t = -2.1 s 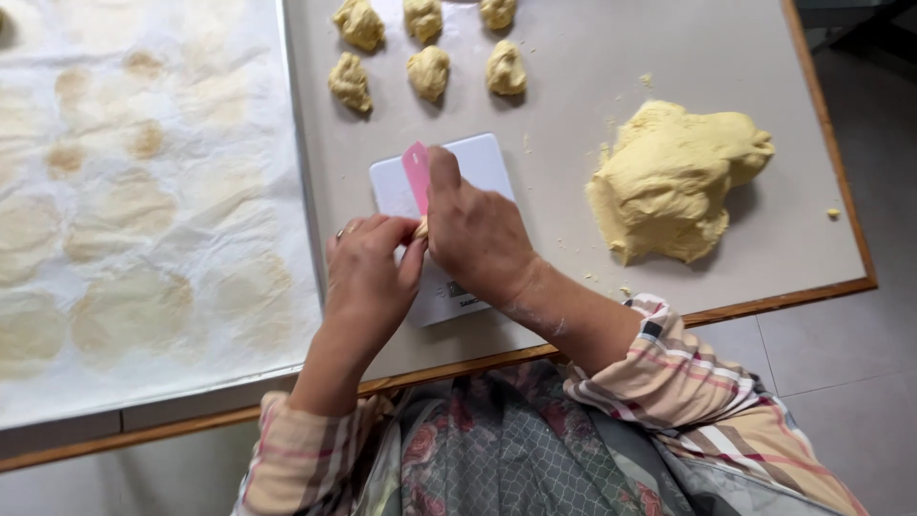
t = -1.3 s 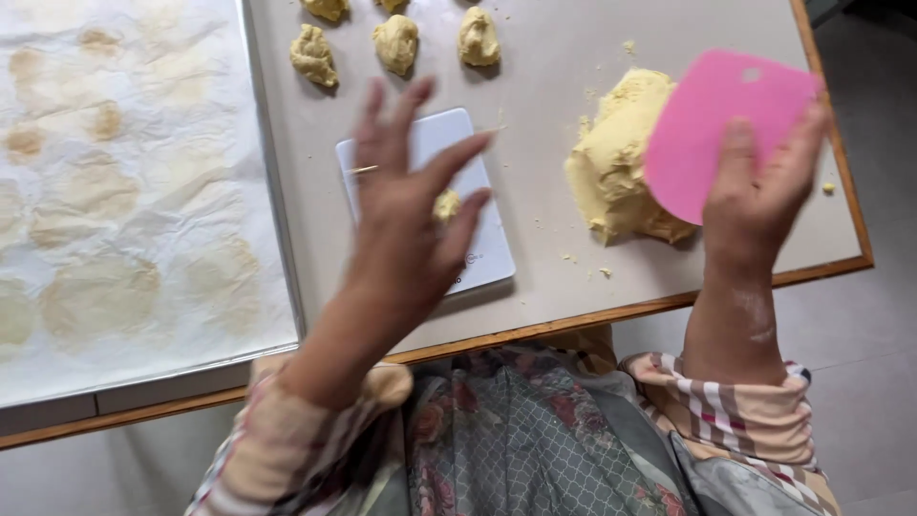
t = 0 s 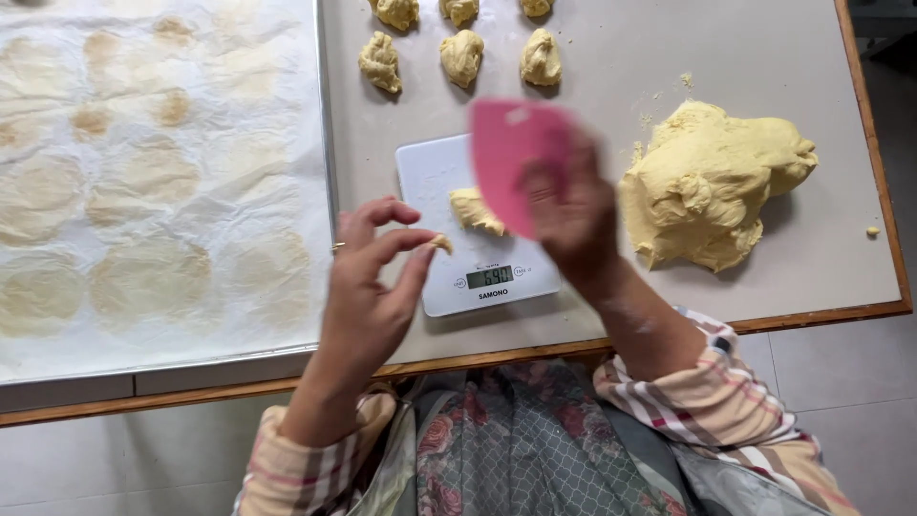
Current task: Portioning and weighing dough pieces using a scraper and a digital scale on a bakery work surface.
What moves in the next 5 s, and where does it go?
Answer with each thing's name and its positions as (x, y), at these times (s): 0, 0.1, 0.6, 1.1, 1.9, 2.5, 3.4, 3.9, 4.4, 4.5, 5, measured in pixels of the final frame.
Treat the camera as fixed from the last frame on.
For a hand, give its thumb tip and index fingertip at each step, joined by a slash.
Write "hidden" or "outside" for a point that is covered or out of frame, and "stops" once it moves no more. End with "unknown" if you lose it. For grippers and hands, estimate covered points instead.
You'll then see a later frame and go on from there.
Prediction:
pink plastic dough scraper: (519, 162) (600, 142) (606, 156) (523, 202) (898, 180) outside (621, 182) (711, 241) (635, 155) (645, 156) (612, 181)
yellow dough piece: (476, 209) (476, 209) (476, 209) (480, 215) outside (626, 2) stops
yellow dough piece: hidden hidden hidden hidden hidden hidden (593, 201) (616, 223) (488, 189) (467, 184) (470, 204)
tiny dough scrap: (441, 244) (415, 228) (419, 214) (414, 200) hidden hidden hidden hidden hidden hidden hidden
left hand: (431, 248)/(438, 246) (398, 255)/(411, 229) (413, 241)/(418, 215) (497, 269)/(415, 203) outside (741, 154)/(669, 105) (580, 217)/(570, 210) (639, 260)/(631, 211) (473, 201)/(478, 177) (445, 200)/(450, 170) (456, 218)/(459, 189)
right hand: (537, 170)/(552, 133) (617, 135)/(638, 98) (625, 143)/(641, 116) (525, 189)/(535, 158) outside outside (634, 170)/(640, 156) (729, 234)/(752, 207) (653, 149)/(673, 117) (664, 150)/(684, 116) (631, 175)/(649, 145)

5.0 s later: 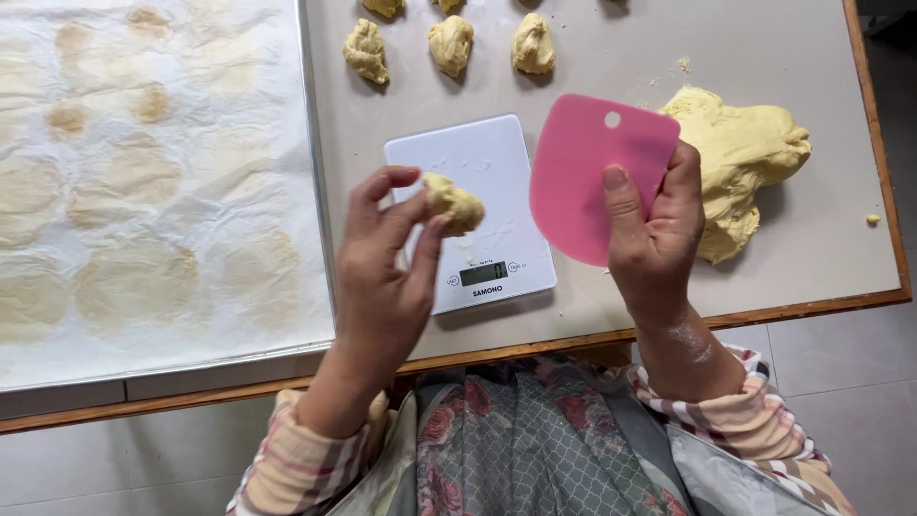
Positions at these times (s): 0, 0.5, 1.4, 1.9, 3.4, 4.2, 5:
pink plastic dough scraper: (599, 178) (504, 163) (612, 113) (494, 180) (787, 151) (436, 187) (609, 143)
left hand: (439, 220)/(441, 190) (439, 220)/(400, 175) (384, 224)/(384, 191) (443, 224)/(422, 183) (416, 227)/(419, 203) (454, 223)/(441, 219) (409, 233)/(405, 204)
right hand: (618, 172)/(637, 140) (522, 141)/(529, 126) (641, 107)/(661, 79) (506, 161)/(510, 125) (810, 148)/(874, 125) (452, 180)/(445, 154) (632, 124)/(645, 112)

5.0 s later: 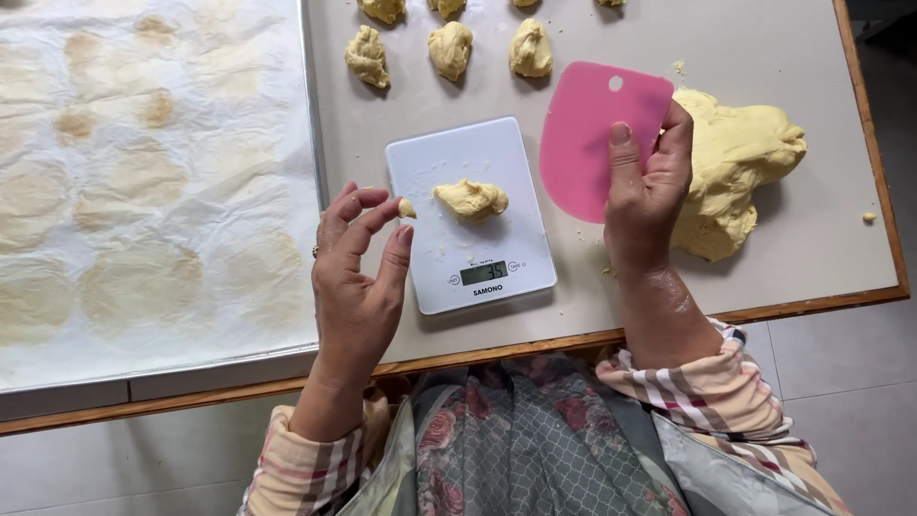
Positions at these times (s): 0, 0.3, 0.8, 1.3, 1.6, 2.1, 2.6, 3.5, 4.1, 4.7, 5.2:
pink plastic dough scraper: (602, 139) (599, 142) (570, 152) (441, 180) (490, 154) (584, 143) (577, 148) (501, 150) (585, 160) (557, 164) (455, 180)
tiny dough scrap: (407, 208) (408, 212) (436, 210) (415, 214) (400, 216) (400, 198) (417, 215) (389, 199) (406, 201) (418, 185) (403, 195)
left hand: (406, 229)/(402, 200) (404, 228)/(405, 204) (438, 224)/(431, 209) (441, 222)/(436, 220) (396, 221)/(399, 208) (408, 235)/(395, 191) (416, 233)/(418, 210) (381, 209)/(387, 194) (404, 225)/(402, 193) (420, 210)/(418, 180) (440, 209)/(429, 209)
right hand: (624, 120)/(637, 108) (621, 122)/(630, 112) (592, 130)/(602, 111) (456, 173)/(457, 137) (502, 137)/(511, 102) (603, 124)/(616, 99) (595, 129)/(609, 104) (516, 131)/(521, 97) (602, 137)/(611, 111) (576, 140)/(579, 120) (466, 161)/(474, 122)

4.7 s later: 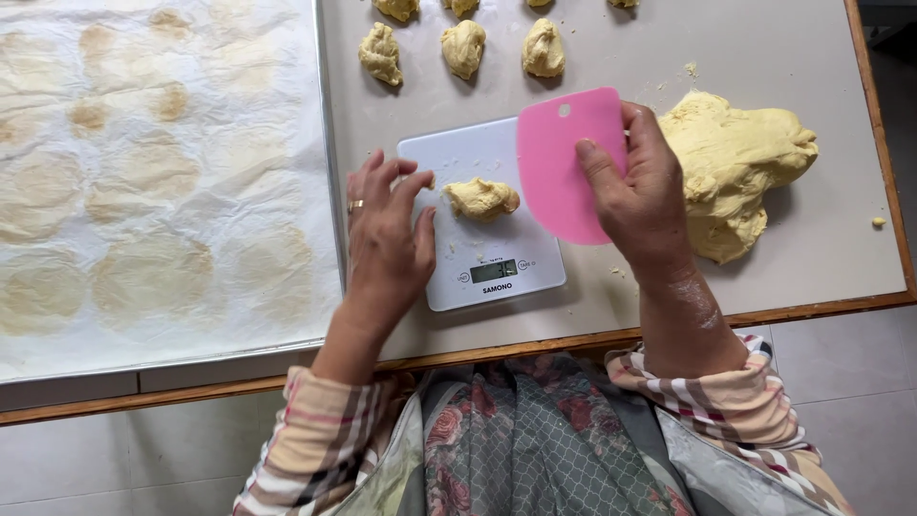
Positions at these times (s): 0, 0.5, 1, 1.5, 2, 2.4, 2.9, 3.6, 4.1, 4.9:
pink plastic dough scraper: (570, 163) (467, 178) (579, 152) (587, 168) (583, 171) (472, 178) (491, 165) (585, 165) (487, 198) outside
yellow dough piece: (481, 198) (481, 198) (481, 198) (481, 198) (481, 198) (481, 198) (481, 198) (481, 198) (460, 212) (627, 64)
tiny dough scrap: (430, 182) (416, 192) (400, 204) (422, 199) (432, 204) (425, 208) (417, 214) (413, 203) hidden hidden
left hand: (431, 207)/(430, 177) (450, 208)/(439, 207) (401, 242)/(399, 204) (431, 242)/(421, 201) (445, 237)/(430, 203) (461, 220)/(445, 216) (414, 223)/(416, 215) (416, 239)/(411, 203) (487, 251)/(418, 197) (611, 77)/outside
right hand: (590, 140)/(593, 120) (479, 160)/(487, 121) (595, 132)/(614, 95) (604, 152)/(612, 116) (603, 146)/(606, 121) (479, 170)/(479, 124) (503, 157)/(510, 112) (601, 147)/(616, 113) (492, 182)/(501, 156) outside

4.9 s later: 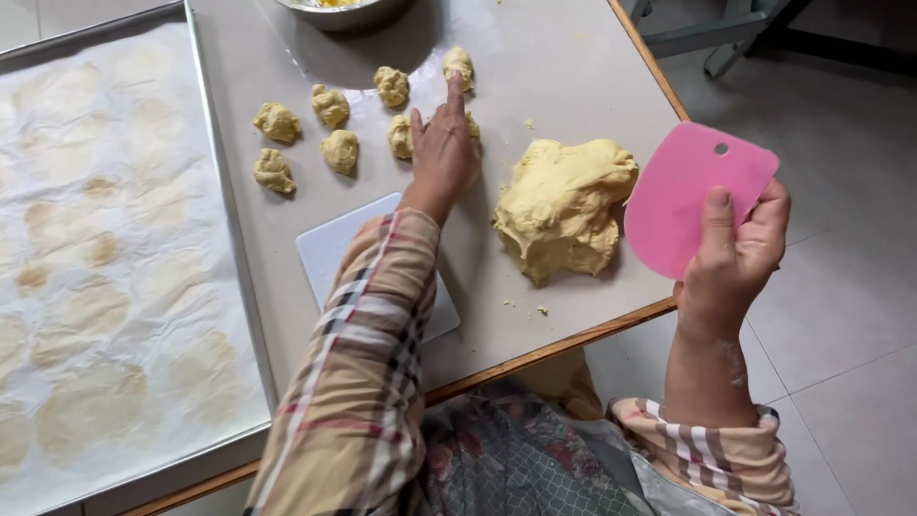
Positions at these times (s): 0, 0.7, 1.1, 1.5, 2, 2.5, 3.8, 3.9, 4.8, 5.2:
pink plastic dough scraper: (695, 198) (603, 221) (474, 184) (493, 237) (581, 244) (466, 222) (402, 212) (403, 211) (427, 180) (426, 182)
yellow dough piece: hidden hidden hidden (485, 239) (366, 275) (296, 291) (348, 268) (345, 266) (337, 266) (337, 266)
left hand: (465, 141)/(451, 73) (523, 236)/(513, 222) (480, 252)/(473, 237) (485, 256)/(484, 247) (392, 302)/(366, 270) (317, 305)/(288, 274) (312, 284)/(276, 275) (309, 289)/(262, 273) (272, 279)/(251, 261) (314, 296)/(299, 264)
right hand: (722, 192)/(739, 175) (616, 205)/(628, 178) (473, 211)/(482, 177) (510, 253)/(502, 235) (594, 233)/(606, 211) (475, 222)/(487, 195) (411, 204)/(419, 179) (410, 200)/(417, 175) (437, 181)/(450, 159) (436, 184)/(448, 163)

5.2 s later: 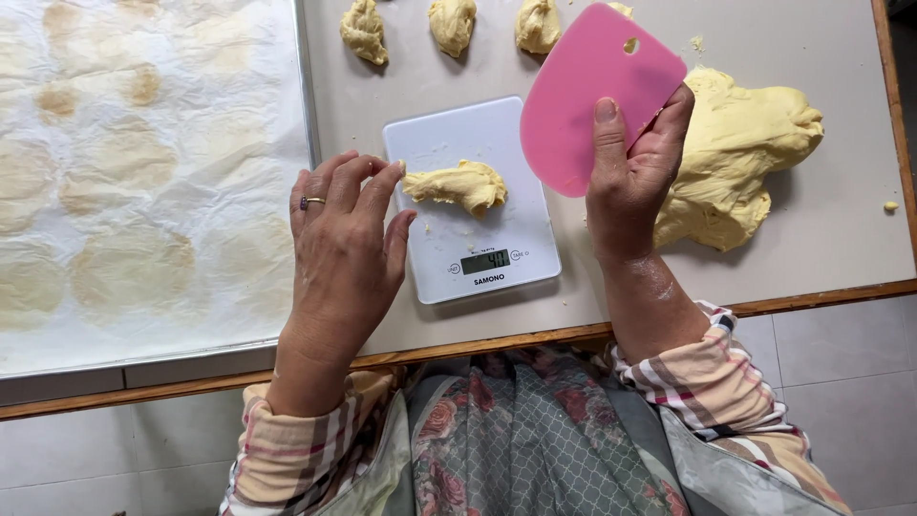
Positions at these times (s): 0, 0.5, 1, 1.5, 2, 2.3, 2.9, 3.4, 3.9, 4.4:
pink plastic dough scraper: (596, 97) (480, 153) (499, 135) (772, 155) (822, 130) (659, 154) (750, 197) (645, 202) (542, 157) (605, 96)
yellow dough piece: (460, 186) (435, 182) (469, 196) (469, 187) stops
left hand: (406, 213)/(398, 169) (435, 208)/(425, 181) (481, 214)/(472, 202) (667, 233)/(703, 171) (428, 224)/(421, 197) (442, 234)/(432, 212) (662, 242)/(634, 207) (621, 238)/(607, 240) (479, 223)/(457, 186) (401, 203)/(382, 164)
right hand: (610, 104)/(637, 78) (486, 138)/(488, 114) (507, 134)/(535, 90) (797, 142)/(825, 132) (843, 131)/outside (671, 148)/(702, 100) (772, 189)/(801, 136) (658, 192)/(670, 162) (558, 137)/(556, 105) (625, 89)/(652, 58)

